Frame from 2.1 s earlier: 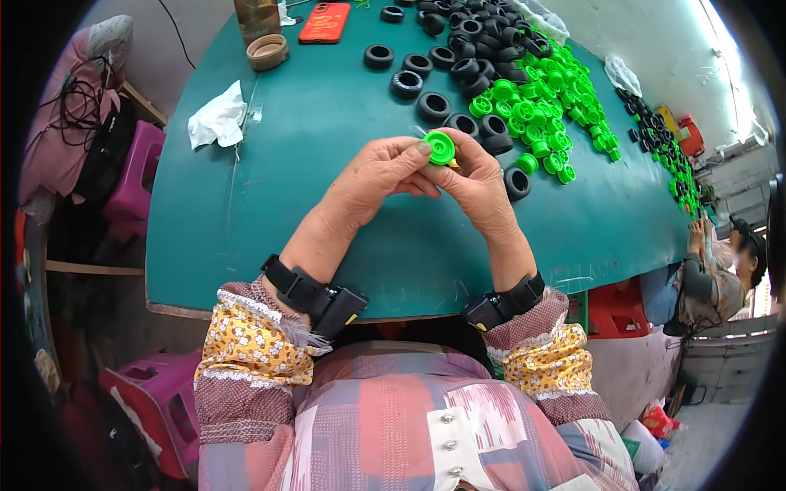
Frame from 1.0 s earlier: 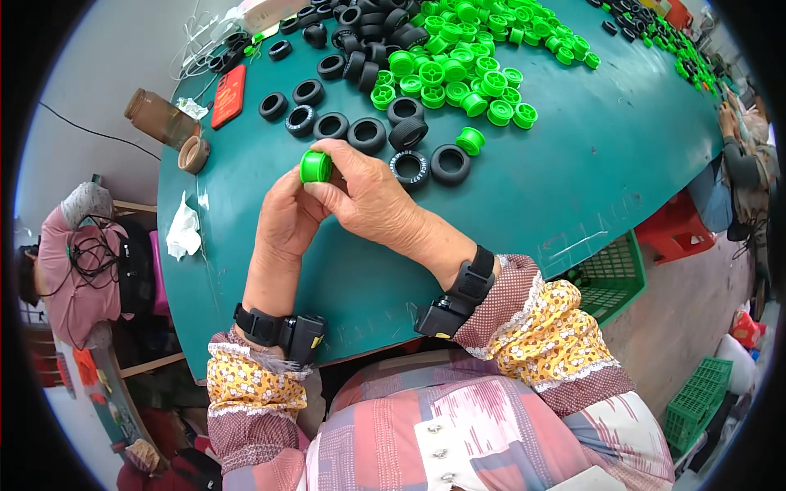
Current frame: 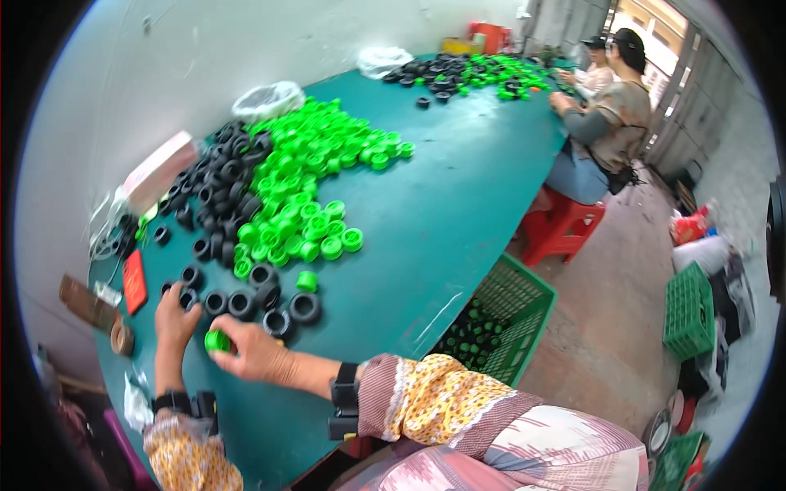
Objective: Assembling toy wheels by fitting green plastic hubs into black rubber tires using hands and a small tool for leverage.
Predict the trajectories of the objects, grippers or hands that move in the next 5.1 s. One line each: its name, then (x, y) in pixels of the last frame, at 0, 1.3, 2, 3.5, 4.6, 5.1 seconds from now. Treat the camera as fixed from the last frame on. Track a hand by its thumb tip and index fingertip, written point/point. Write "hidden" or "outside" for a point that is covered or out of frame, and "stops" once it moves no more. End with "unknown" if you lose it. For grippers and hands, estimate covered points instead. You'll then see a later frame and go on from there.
green plastic wheel hub: (217, 341) (214, 350) (208, 346) (201, 351) (217, 355) (225, 369)
black rubber tire with white lettering: (187, 298) (206, 342) (201, 350) (195, 349) (221, 358) (225, 369)
left hand: (192, 306)/(181, 284) (194, 348)/(205, 334) (194, 352)/(203, 336) (204, 367)/(192, 336) (228, 372)/(205, 350) (219, 378)/(215, 359)
right hand: (215, 356)/(214, 331) (209, 361)/(213, 344) (204, 358)/(205, 338) (202, 346)/(197, 334) (227, 349)/(224, 345) (233, 371)/(217, 345)

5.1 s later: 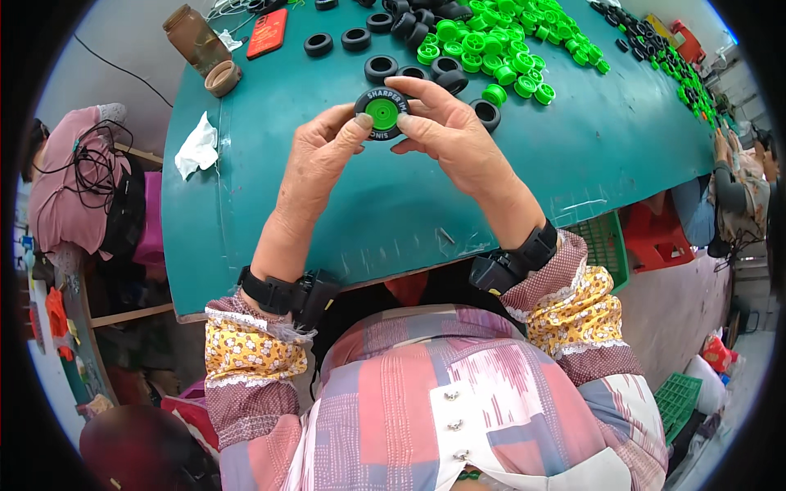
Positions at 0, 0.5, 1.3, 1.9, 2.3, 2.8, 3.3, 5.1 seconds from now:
green plastic wheel hub: (382, 114) (392, 96) (392, 72) (411, 88) (391, 87) (385, 91) (378, 98) (401, 93)
black rubber tire with white lettering: (382, 114) (382, 86) (386, 68) (406, 81) (384, 87) (374, 86) (382, 103) (405, 94)
left hand: (371, 119)/(367, 103) (392, 80)/(382, 76) (390, 71)/(375, 54) (406, 92)/(393, 74) (381, 76)/(388, 85) (382, 61)/(373, 84) (364, 51)/(366, 85) (386, 57)/(384, 80)
right hand: (402, 116)/(388, 87) (405, 76)/(388, 77) (412, 46)/(384, 67) (433, 62)/(402, 78) (411, 65)/(398, 91) (397, 64)/(375, 88) (390, 78)/(374, 94) (416, 69)/(390, 87)

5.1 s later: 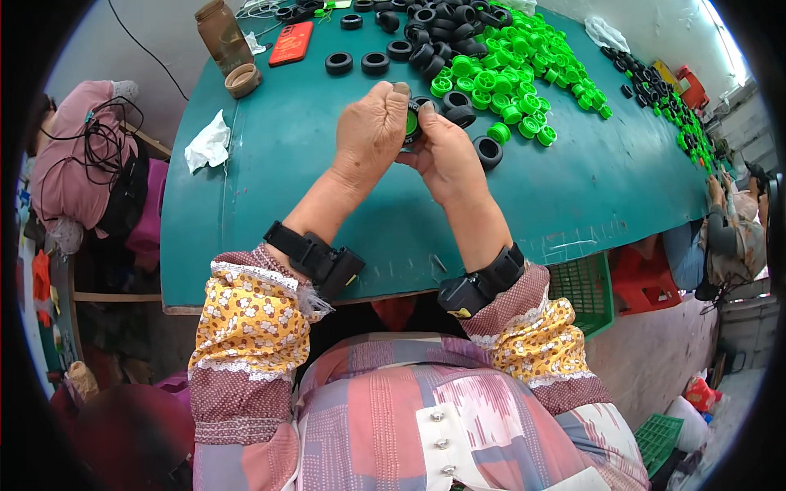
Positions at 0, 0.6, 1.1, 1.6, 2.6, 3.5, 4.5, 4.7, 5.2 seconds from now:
green plastic wheel hub: (411, 122) (425, 131) (377, 118) (397, 135) (383, 124) (416, 133) (392, 126) (400, 130) (391, 114)
black rubber tire with white lettering: (415, 123) (426, 135) (379, 118) (397, 132) (386, 123) (417, 134) (393, 126) (401, 130) (388, 115)
left hand: (402, 86)/(397, 107) (417, 98)/(407, 113) (364, 73)/(374, 110) (386, 93)/(384, 120) (373, 87)/(376, 116) (410, 103)/(397, 118) (383, 90)/(382, 118) (387, 94)/(386, 119) (352, 91)/(376, 115)
right hand: (428, 100)/(402, 115) (437, 111)/(409, 122) (391, 110)/(376, 125) (408, 107)/(391, 138) (397, 112)/(382, 132) (428, 111)/(401, 119) (404, 99)/(386, 132) (412, 101)/(394, 133) (411, 101)/(389, 123)

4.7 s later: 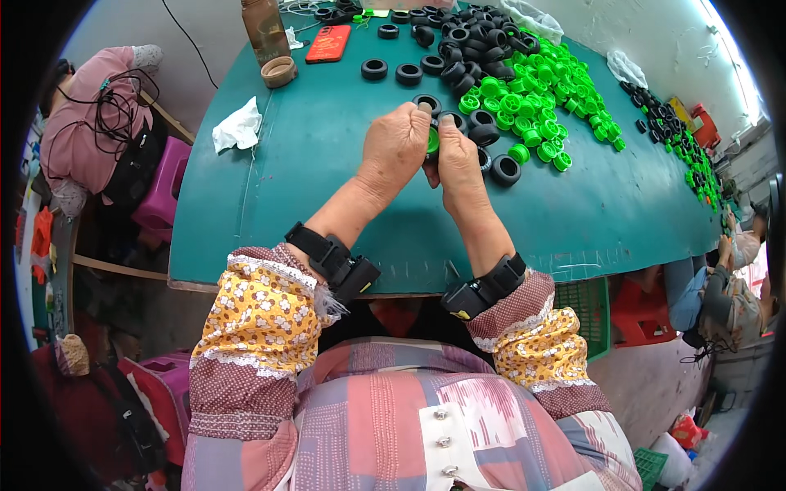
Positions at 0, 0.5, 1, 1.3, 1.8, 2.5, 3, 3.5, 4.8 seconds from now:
green plastic wheel hub: (432, 140) (427, 124) (366, 145) (382, 155) (385, 144) (389, 139) (408, 149) (414, 147) (415, 151)
black rubber tire with white lettering: (434, 140) (424, 124) (367, 145) (383, 156) (385, 144) (397, 136) (410, 148) (414, 147) (416, 152)
left hand: (426, 104)/(420, 128) (394, 97)/(412, 123) (353, 106)/(360, 135) (369, 120)/(369, 144) (372, 107)/(383, 130) (378, 98)/(392, 120) (406, 98)/(405, 127) (406, 96)/(418, 125) (409, 105)/(409, 127)
right hand: (447, 115)/(426, 142) (448, 114)/(423, 132) (382, 132)/(371, 154) (392, 130)/(379, 157) (407, 128)/(388, 151) (395, 128)/(394, 150) (425, 124)/(412, 150) (441, 123)/(423, 153) (441, 120)/(410, 147)

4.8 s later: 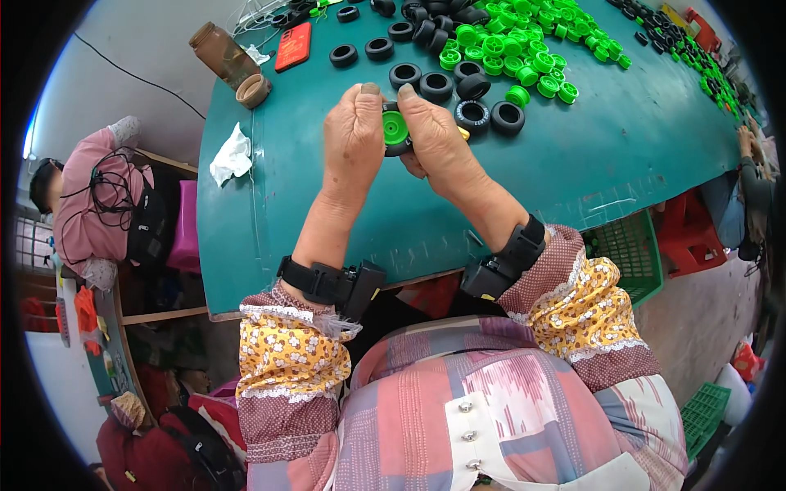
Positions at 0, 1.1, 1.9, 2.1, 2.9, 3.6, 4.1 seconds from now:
green plastic wheel hub: (393, 128) (370, 153) (413, 153) (405, 124) (325, 134) (358, 133) (364, 132)
black rubber tire with white lettering: (394, 129) (370, 153) (419, 146) (398, 134) (324, 136) (353, 130) (361, 128)
small yellow-handled screwdriver: (463, 133) (463, 133) hidden hidden (415, 113) (399, 141) (386, 130)
left hand: (369, 84)/(382, 105) (352, 151)/(361, 142) (394, 147)/(405, 135) (381, 123)/(397, 113) (309, 127)/(333, 121) (361, 127)/(359, 105) (379, 133)/(373, 107)
right hand: (407, 88)/(387, 125) (382, 154)/(377, 164) (419, 172)/(433, 153) (402, 162)/(421, 135) (427, 128)/(427, 125) (383, 120)/(361, 102) (394, 134)/(377, 106)

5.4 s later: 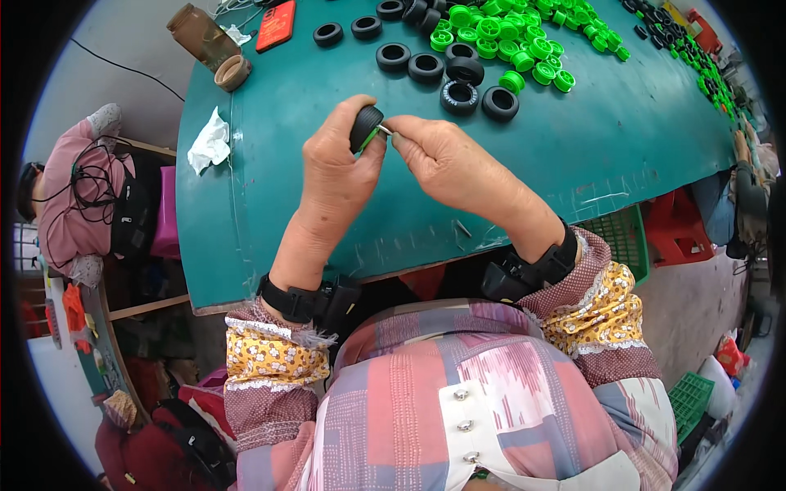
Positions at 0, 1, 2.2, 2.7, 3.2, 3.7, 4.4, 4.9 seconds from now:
green plastic wheel hub: (370, 136) (379, 148) (386, 134) (390, 141) (398, 133) (397, 129) (397, 127) (401, 122)
black rubber tire with white lettering: (365, 128) (373, 142) (378, 129) (387, 134) (393, 126) (393, 124) stops
small yellow-handled screwdriver: (388, 131) (391, 137) (402, 131) (399, 142) (410, 132) (410, 125) (415, 125) (411, 111)
left hand: (378, 135)/(373, 103) (383, 139)/(378, 113) (399, 134)/(388, 106) (400, 144)/(391, 128) (409, 134)/(397, 120) (408, 132)/(401, 109) stops
right hand: (398, 143)/(386, 136) (404, 145)/(393, 117) (406, 136)/(388, 108) (404, 144)/(391, 117) (413, 137)/(406, 109) (417, 136)/(409, 106) (422, 129)/(410, 104) (415, 118)/(404, 95)

